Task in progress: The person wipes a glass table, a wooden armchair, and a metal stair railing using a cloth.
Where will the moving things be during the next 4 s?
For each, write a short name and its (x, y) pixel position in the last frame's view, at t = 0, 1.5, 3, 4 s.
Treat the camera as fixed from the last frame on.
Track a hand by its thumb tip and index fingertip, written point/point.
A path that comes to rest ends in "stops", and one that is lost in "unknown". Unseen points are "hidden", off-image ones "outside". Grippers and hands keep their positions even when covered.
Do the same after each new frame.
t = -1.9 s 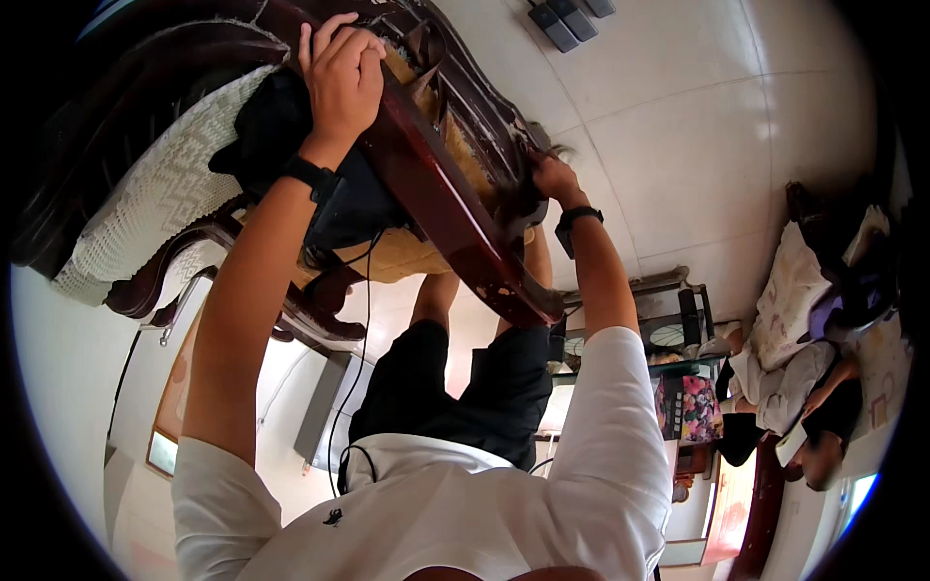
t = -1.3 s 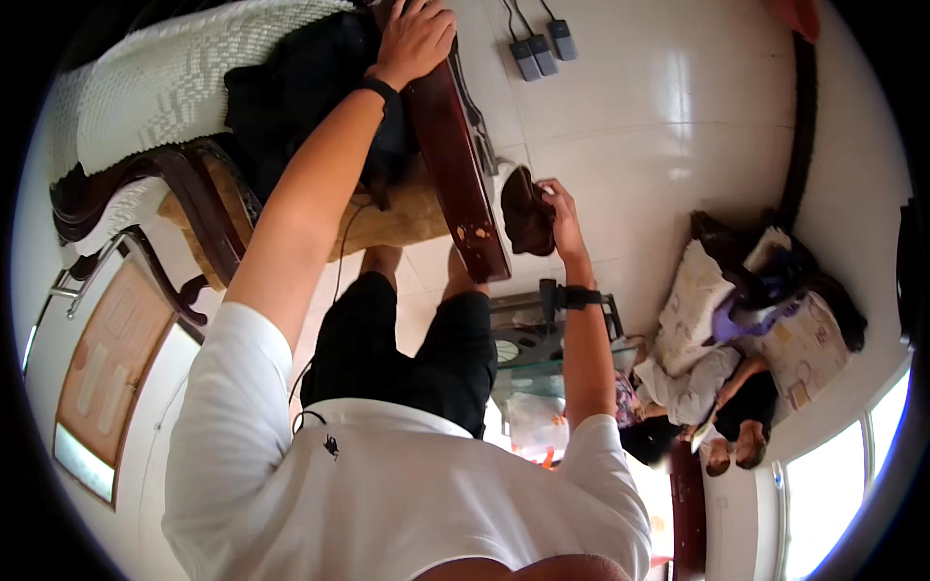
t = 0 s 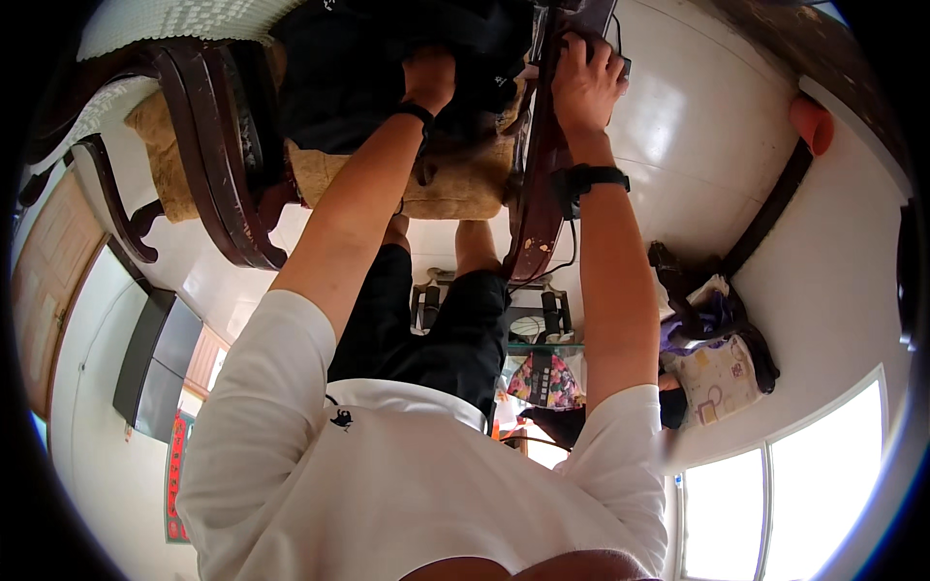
dark brown cloth: (593, 46) (564, 52) (559, 190) (519, 255)
black backpack: (392, 65) (396, 66) (213, 221) (213, 221)
left hand: (445, 73)/(442, 51) (492, 127)/(501, 107) (503, 526)/(510, 543) (210, 194)/(207, 194)
right hand: (566, 54)/(569, 38) (550, 55)/(552, 44) (542, 195)/(554, 188) (527, 249)/(541, 247)

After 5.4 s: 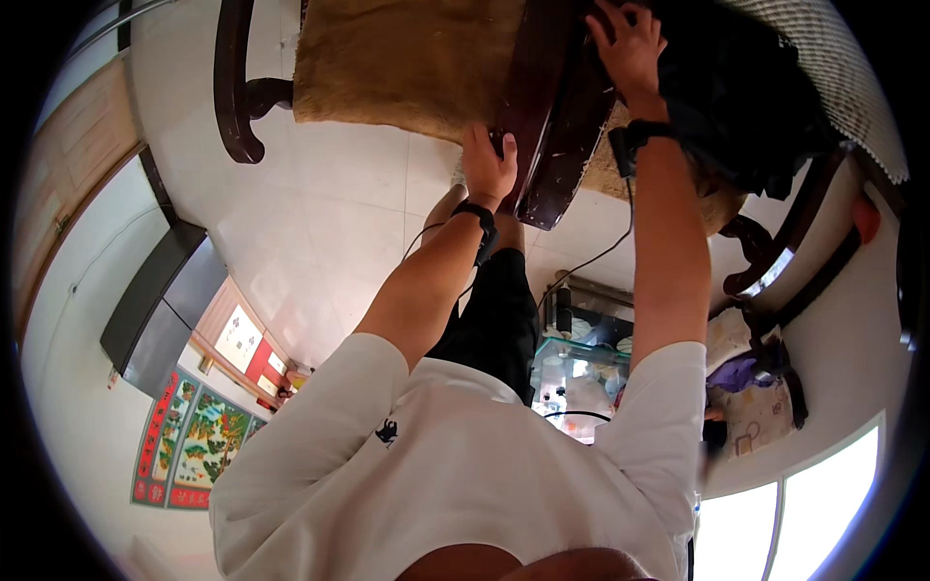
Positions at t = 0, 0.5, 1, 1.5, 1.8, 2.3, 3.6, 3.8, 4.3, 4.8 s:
dark brown cloth: (616, 20) (612, 46) (537, 202) (530, 126) (539, 82) outside (576, 39) outside (548, 140) (515, 209)
left hand: (511, 134)/(490, 129) (508, 135)/(490, 127) (509, 133)/(491, 129) (522, 134)/(540, 105) (535, 96)/(562, 64) outside (580, 43)/(601, 22) (615, 17)/outside (551, 147)/(583, 131) (513, 206)/(544, 209)
right hand: (596, 21)/(606, 3) (588, 51)/(595, 31) (524, 206)/(532, 192) (575, 143)/(568, 135) (597, 153)/(587, 154) (588, 150)/(579, 152) (582, 147)/(574, 151) (584, 146)/(577, 150) (535, 161)/(574, 152) (482, 194)/(532, 208)

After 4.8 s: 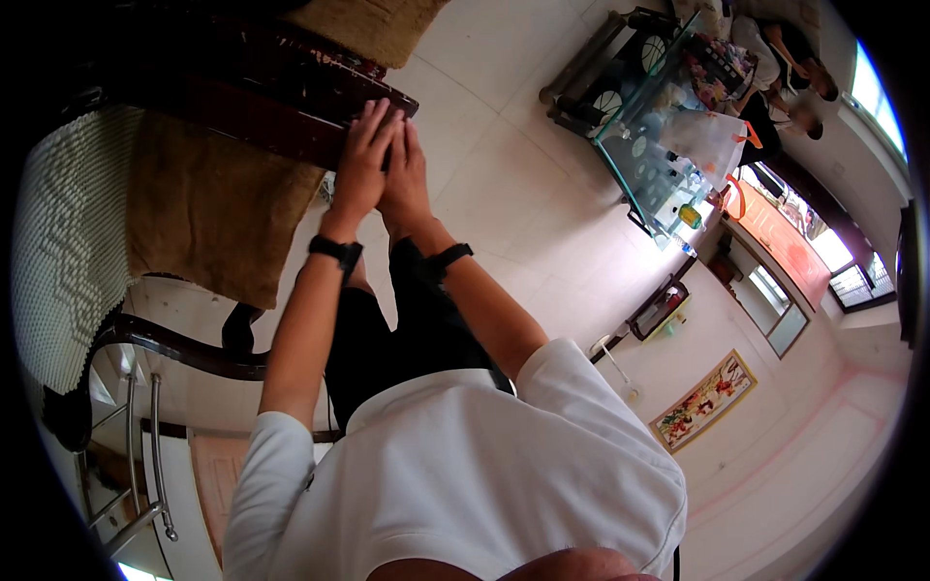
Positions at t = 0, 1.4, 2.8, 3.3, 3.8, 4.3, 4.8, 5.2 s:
dark brown cloth: (388, 142) (322, 82) (418, 187) (448, 237) (348, 339) (229, 363) (261, 328) (184, 328)
left hand: (384, 144)/(392, 112) (198, 127)/(212, 132) (355, 242)/(354, 225) (320, 339)/(305, 321) (282, 389)/(245, 372) (247, 376)/(222, 350) (254, 335)/(249, 306) (182, 335)/(174, 318)
right hand: (367, 171)/(393, 123) (343, 97)/(328, 58) (426, 195)/(411, 171) (430, 242)/(442, 218) (343, 347)/(333, 322) (233, 369)/(231, 327) (260, 334)/(263, 316) (196, 341)/(191, 321)

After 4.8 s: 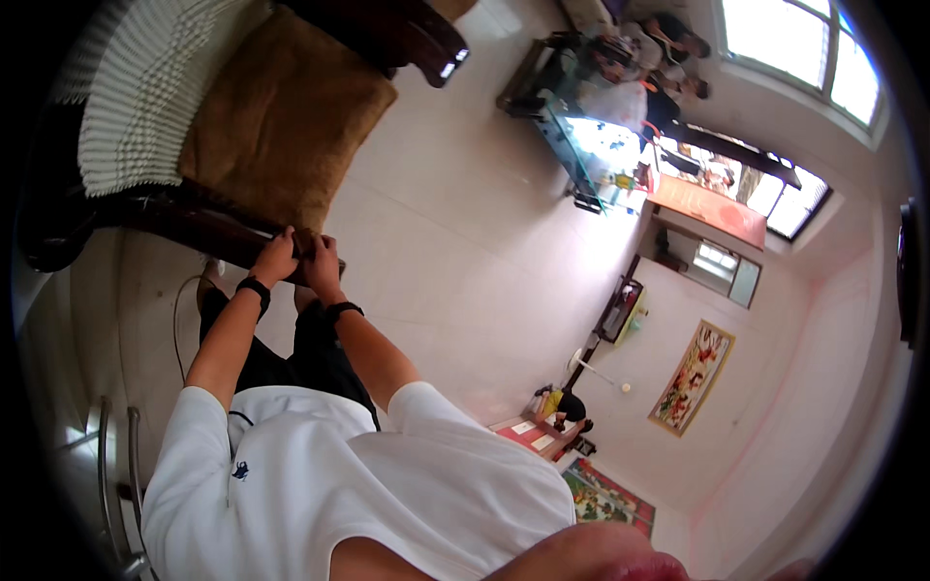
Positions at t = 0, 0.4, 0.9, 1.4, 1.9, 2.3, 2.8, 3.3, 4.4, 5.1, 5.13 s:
dark brown cloth: (302, 250) (222, 237) (291, 252) (209, 223) (294, 243) (233, 222) (211, 221) (230, 227) (309, 249) (290, 261) (300, 261)
left hand: (292, 260)/(290, 231) (215, 249)/(217, 218) (284, 276)/(300, 235) (215, 264)/(218, 219) (289, 269)/(299, 244) (228, 262)/(234, 227) (209, 255)/(210, 212) (225, 260)/(227, 218) (292, 281)/(304, 252) (154, 262)/(159, 245) (145, 260)/(149, 247)
right hand: (302, 253)/(309, 232) (230, 258)/(233, 228) (286, 282)/(293, 258) (218, 258)/(214, 224) (281, 274)/(288, 245) (231, 256)/(232, 228) (217, 258)/(214, 241) (228, 255)/(238, 216) (311, 274)/(316, 245) (300, 275)/(305, 248) (308, 276)/(315, 250)

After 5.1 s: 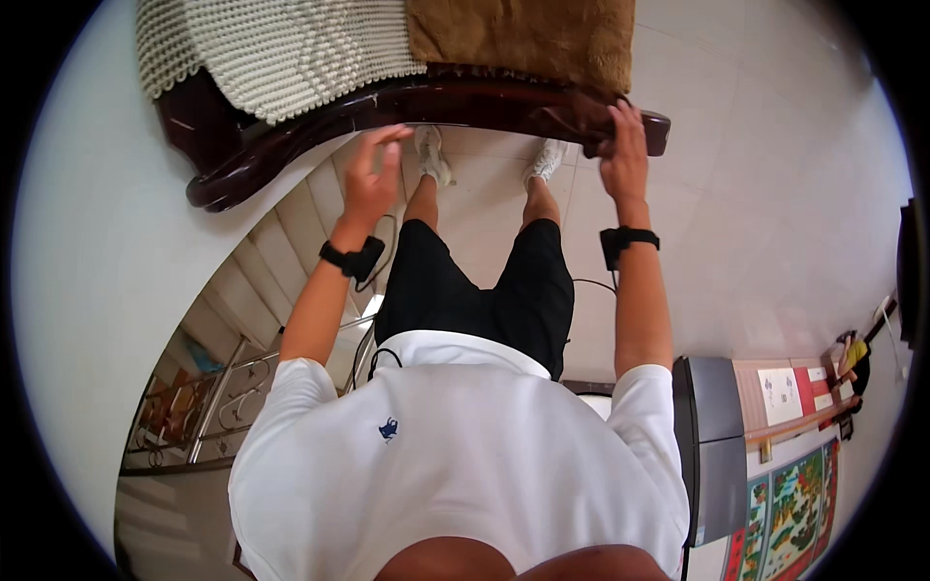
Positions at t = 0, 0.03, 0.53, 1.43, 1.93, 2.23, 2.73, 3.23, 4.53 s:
dark brown cloth: (596, 125) (609, 124) (625, 190) (232, 118) (305, 237) (279, 175) (261, 143) (280, 87) (299, 103)
left hand: (394, 146)/(398, 127) (378, 146)/(382, 133) (243, 202)/(235, 191) (265, 172)/(221, 135) (316, 264)/(293, 208) (267, 193)/(239, 172) (286, 164)/(230, 131) (312, 125)/(266, 74) (278, 182)/(255, 138)
right hand: (611, 142)/(612, 107) (623, 143)/(626, 109) (627, 204)/(615, 194) (256, 136)/(257, 110) (330, 273)/(292, 217) (313, 173)/(275, 149) (290, 148)/(252, 132) (314, 117)/(299, 95) (295, 85)/(278, 65)

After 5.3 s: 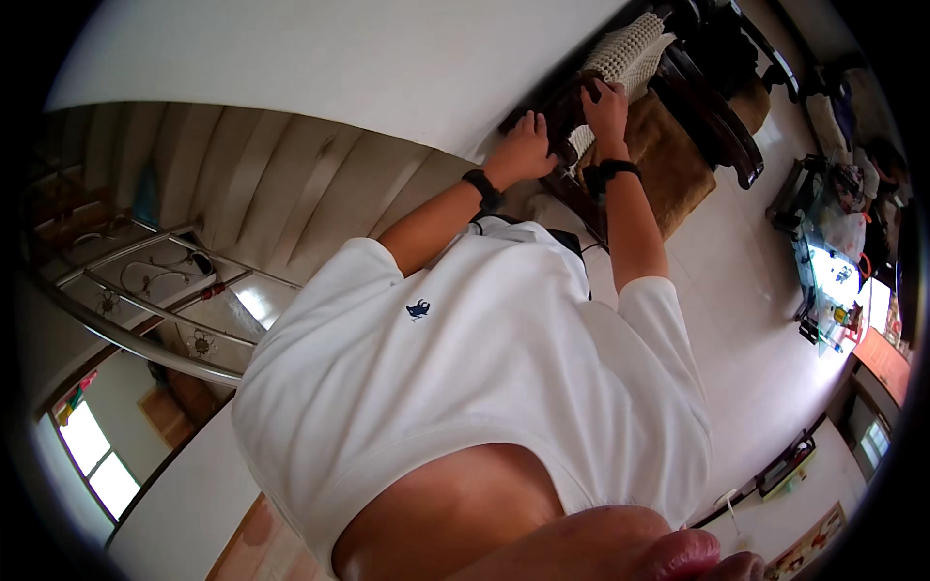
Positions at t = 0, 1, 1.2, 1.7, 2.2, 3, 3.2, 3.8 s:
dark brown cloth: (587, 87) (562, 121) (570, 134) (564, 134) (564, 127) (560, 121) (556, 121) (577, 106)
left hand: (550, 156)/(536, 113) (523, 163)/(535, 117) (528, 163)/(541, 118) (531, 167)/(542, 118) (525, 167)/(531, 118) (520, 152)/(525, 115) (518, 152)/(521, 115) (532, 141)/(528, 96)
right hand: (583, 89)/(596, 78) (568, 118)/(553, 99) (588, 136)/(565, 121) (583, 135)/(561, 113) (570, 133)/(573, 109) (563, 112)/(568, 98) (557, 119)/(563, 101) (578, 100)/(574, 76)

